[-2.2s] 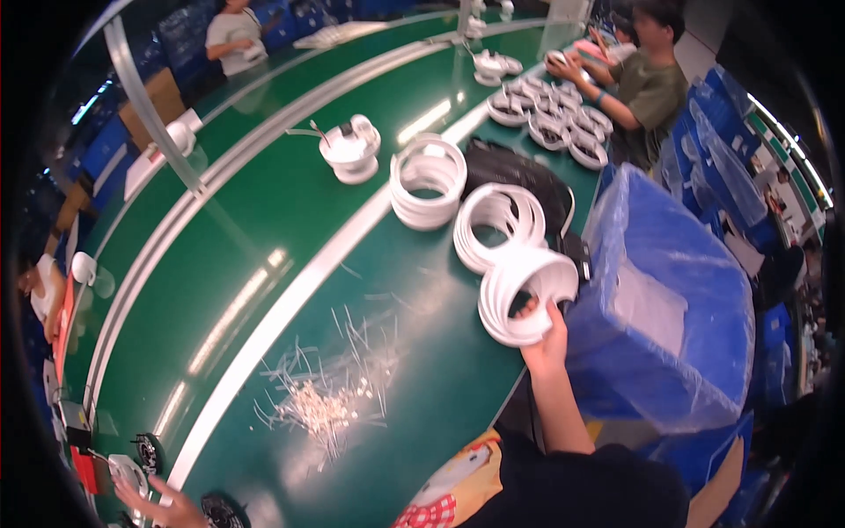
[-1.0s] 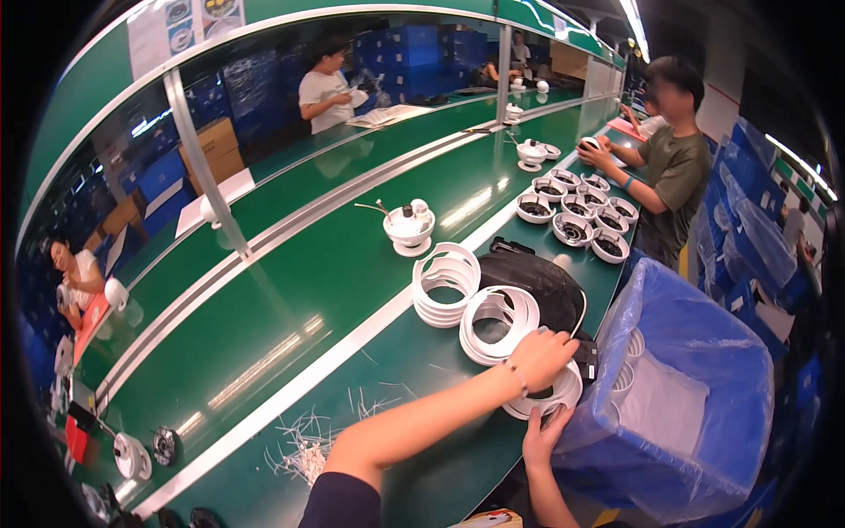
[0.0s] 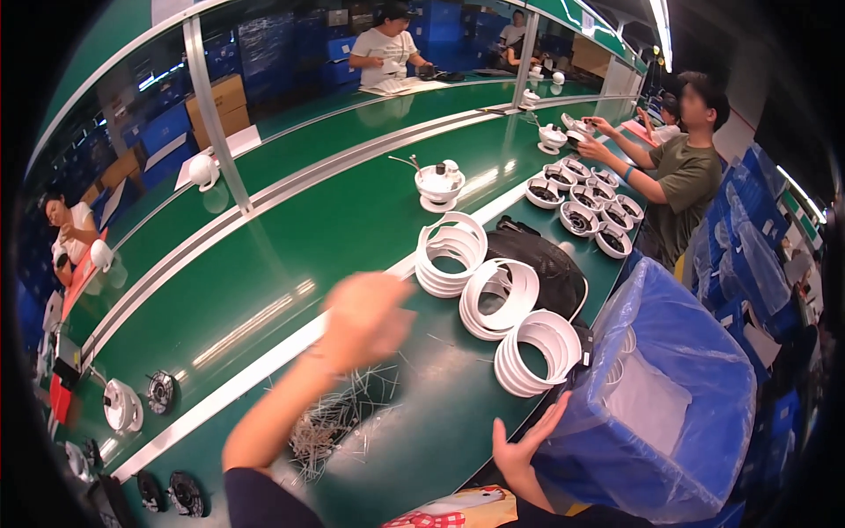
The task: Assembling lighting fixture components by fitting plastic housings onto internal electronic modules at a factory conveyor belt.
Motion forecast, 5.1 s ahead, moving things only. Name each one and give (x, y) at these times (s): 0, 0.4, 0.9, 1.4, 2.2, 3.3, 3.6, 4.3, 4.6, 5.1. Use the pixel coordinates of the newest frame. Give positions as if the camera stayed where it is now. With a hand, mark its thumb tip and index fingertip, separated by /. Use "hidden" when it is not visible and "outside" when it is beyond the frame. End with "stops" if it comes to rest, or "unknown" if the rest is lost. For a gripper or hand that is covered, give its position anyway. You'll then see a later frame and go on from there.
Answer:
stack of white plastic rings: hidden hidden hidden hidden (609, 403) (613, 397) (614, 395) (413, 298) (412, 289) (406, 304)
black round electronic module: (161, 391) (161, 391) (142, 399) (172, 440) hidden (176, 466) stops
left hand: (401, 315)/(403, 288) (167, 397)/(141, 380) (177, 373)/(156, 357) (196, 457)/(173, 429) (260, 452)/(234, 421) (396, 505)/(390, 487) (392, 506)/(389, 488) (388, 513)/(386, 489) (392, 510)/(389, 486) (394, 511)/(392, 487)
right hand: (502, 423)/(565, 400) (452, 467)/(480, 440) (462, 457)/(477, 428) (456, 461)/(468, 433) (688, 356)/(696, 340) (593, 416)/(584, 404) (624, 417)/(618, 397) (438, 290)/(446, 309) (429, 296)/(434, 287) (451, 329)/(475, 316)

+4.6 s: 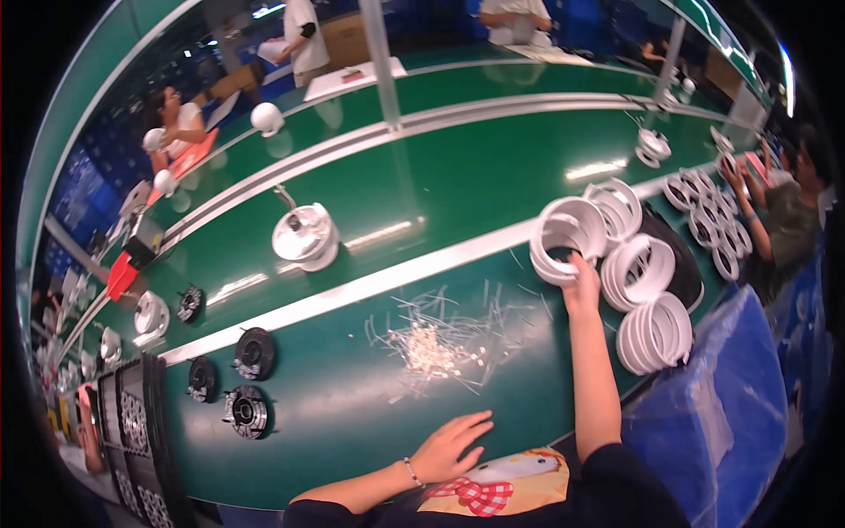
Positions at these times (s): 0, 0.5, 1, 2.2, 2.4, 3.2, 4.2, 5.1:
stack of white plastic rings: hidden hidden hidden hidden hidden (661, 377) (579, 307) (577, 307)
right hand: (574, 253)/(576, 247) (591, 288)/(609, 284) (723, 386)/(732, 369) unknown

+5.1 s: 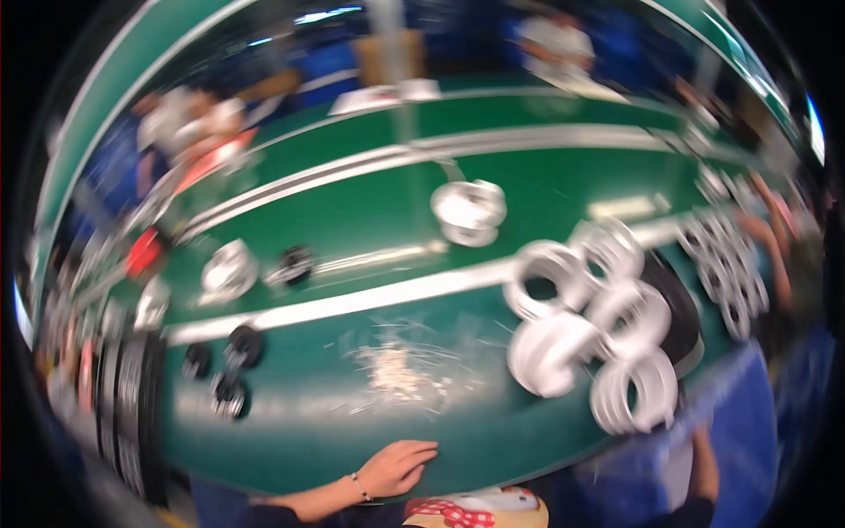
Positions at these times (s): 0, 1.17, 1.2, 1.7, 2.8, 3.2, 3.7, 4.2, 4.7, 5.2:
stack of white plastic rings: hidden (645, 472) (633, 474) (573, 427) (566, 432) stops
black round electronic module: (292, 265) (292, 265) (292, 265) (292, 265) (379, 244) (387, 241) (334, 267) (317, 286) (295, 277) (306, 281)
white plastic housing ring: hidden hidden hidden hidden hidden (610, 464) (390, 453) (357, 453) (354, 446) (338, 399)
left hand: (420, 465)/(432, 451) (421, 475)/(434, 454) (423, 475)/(437, 454) (453, 457)/(473, 442) (383, 238)/(372, 224) (386, 229)/(379, 225) (319, 262)/(311, 247) (302, 282)/(295, 269) (276, 276)/(271, 265) (281, 280)/(283, 261)
right hand: (673, 397)/(685, 378) (663, 504)/(663, 489) (640, 496)/(638, 480) (575, 435)/(614, 425) (545, 436)/(555, 433) (592, 479)/(605, 471) (446, 474)/(445, 462) (392, 491)/(378, 433) (380, 473)/(362, 405) (364, 440)/(435, 353)

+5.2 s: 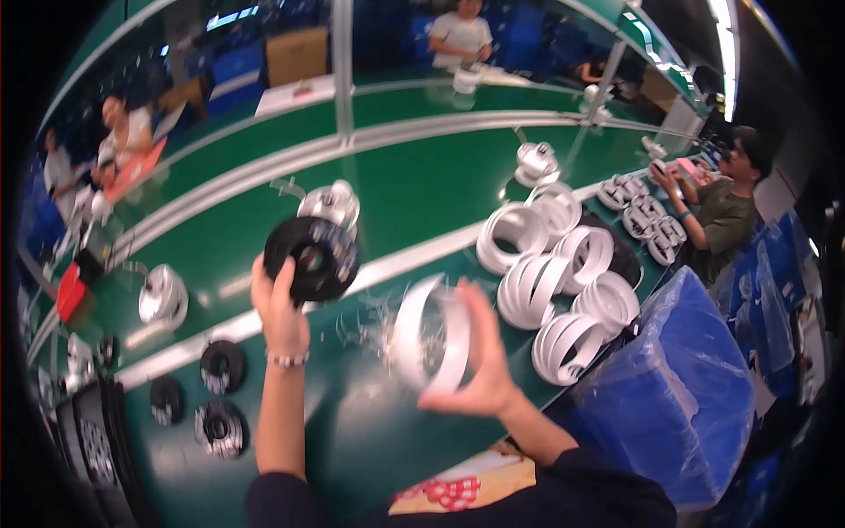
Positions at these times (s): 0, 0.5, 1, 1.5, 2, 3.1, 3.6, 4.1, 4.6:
black round electronic module: (223, 366) (223, 366) (223, 366) (223, 366) (223, 366) (223, 366) (214, 362) (222, 341) (293, 358)
black round electronic module: (312, 259) (373, 290) (366, 315) (384, 337) (391, 337) (342, 242) stops
white plastic housing ring: (433, 338) (397, 296) (410, 304) (386, 338) (391, 340) (343, 244) stops
white plastic housing ring: hidden hidden hidden hidden hidden (574, 345) (606, 358) (416, 431) (401, 412)
left hand: (285, 261)/(279, 243) (323, 281)/(350, 255) (329, 281)/(376, 263) (307, 296)/(388, 278) (347, 322)/(393, 279) (299, 243)/(273, 237) (209, 347)/(192, 315) (211, 339)/(201, 326) (275, 371)/(267, 357)
right hand: (424, 400)/(473, 290) (384, 359)/(437, 236) (418, 370)/(456, 246) (388, 396)/(420, 281) (390, 395)/(432, 286) (560, 356)/(564, 351) (592, 408)/(591, 402) (448, 461)/(450, 436) (399, 458)/(392, 383)

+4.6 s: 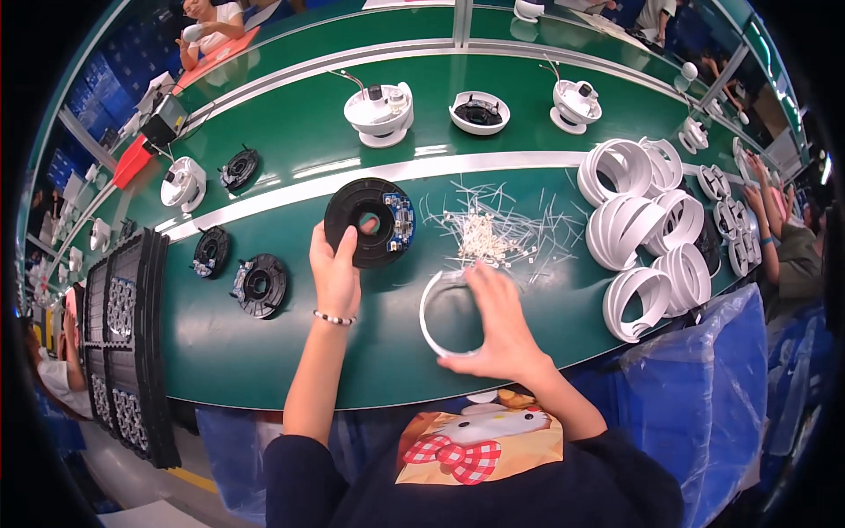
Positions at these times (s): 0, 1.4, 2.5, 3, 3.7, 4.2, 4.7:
black round electronic module: (370, 223) (497, 248) (501, 94) stops
black round electronic module: (240, 169) (240, 169) (240, 169) (338, 138) (371, 187) (368, 229) (364, 235)
white plastic housing ring: (457, 314) (498, 250) (501, 95) stops
white plastic housing ring: hidden hidden (642, 307) (646, 308) (639, 303) (708, 312) (448, 345)
left hand: (350, 226)/(345, 212) (396, 221)/(469, 215) (360, 105)/(350, 108) (317, 136)/(302, 128) (339, 200)/(329, 189) (341, 243)/(329, 230) (342, 248)/(335, 234)
right hand: (449, 354)/(472, 267) (477, 312)/(490, 193) (628, 313)/(634, 310) (632, 312)/(637, 315) (618, 294)/(625, 300) (677, 333)/(680, 335) (496, 361)/(494, 353)

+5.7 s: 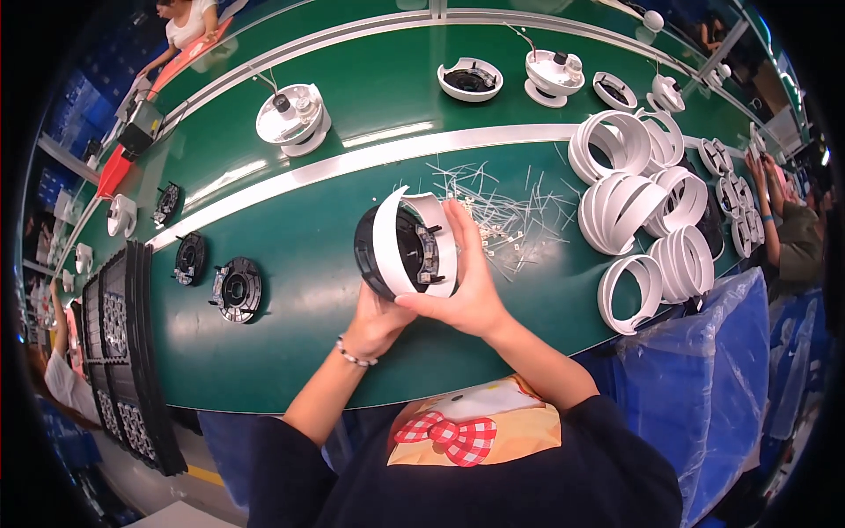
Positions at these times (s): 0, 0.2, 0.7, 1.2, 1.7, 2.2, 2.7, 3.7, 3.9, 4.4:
black round electronic module: (400, 249) (390, 284) (394, 269) (394, 278) (401, 271) (406, 279) (404, 284) (408, 265) (375, 170) (341, 101)
white plastic housing ring: (415, 246) (392, 280) (393, 269) (393, 279) (400, 272) (406, 280) (404, 279) (411, 263) (377, 171) (339, 104)
left hand: (418, 311)/(400, 238) (314, 245)/(393, 235) (333, 238)/(391, 219) (314, 255)/(387, 228) (358, 268)/(402, 228) (348, 264)/(404, 239) (365, 279)/(400, 248) (367, 237)/(386, 237) (331, 171)/(347, 175) (316, 104)/(324, 115)
right hand: (402, 299)/(456, 199) (405, 339)/(429, 202) (400, 328)/(419, 207) (413, 326)/(401, 215) (395, 321)/(434, 219) (398, 325)/(439, 234) (398, 328)/(437, 242) (456, 313)/(447, 291) (530, 318)/(541, 304) (617, 305)/(629, 311)

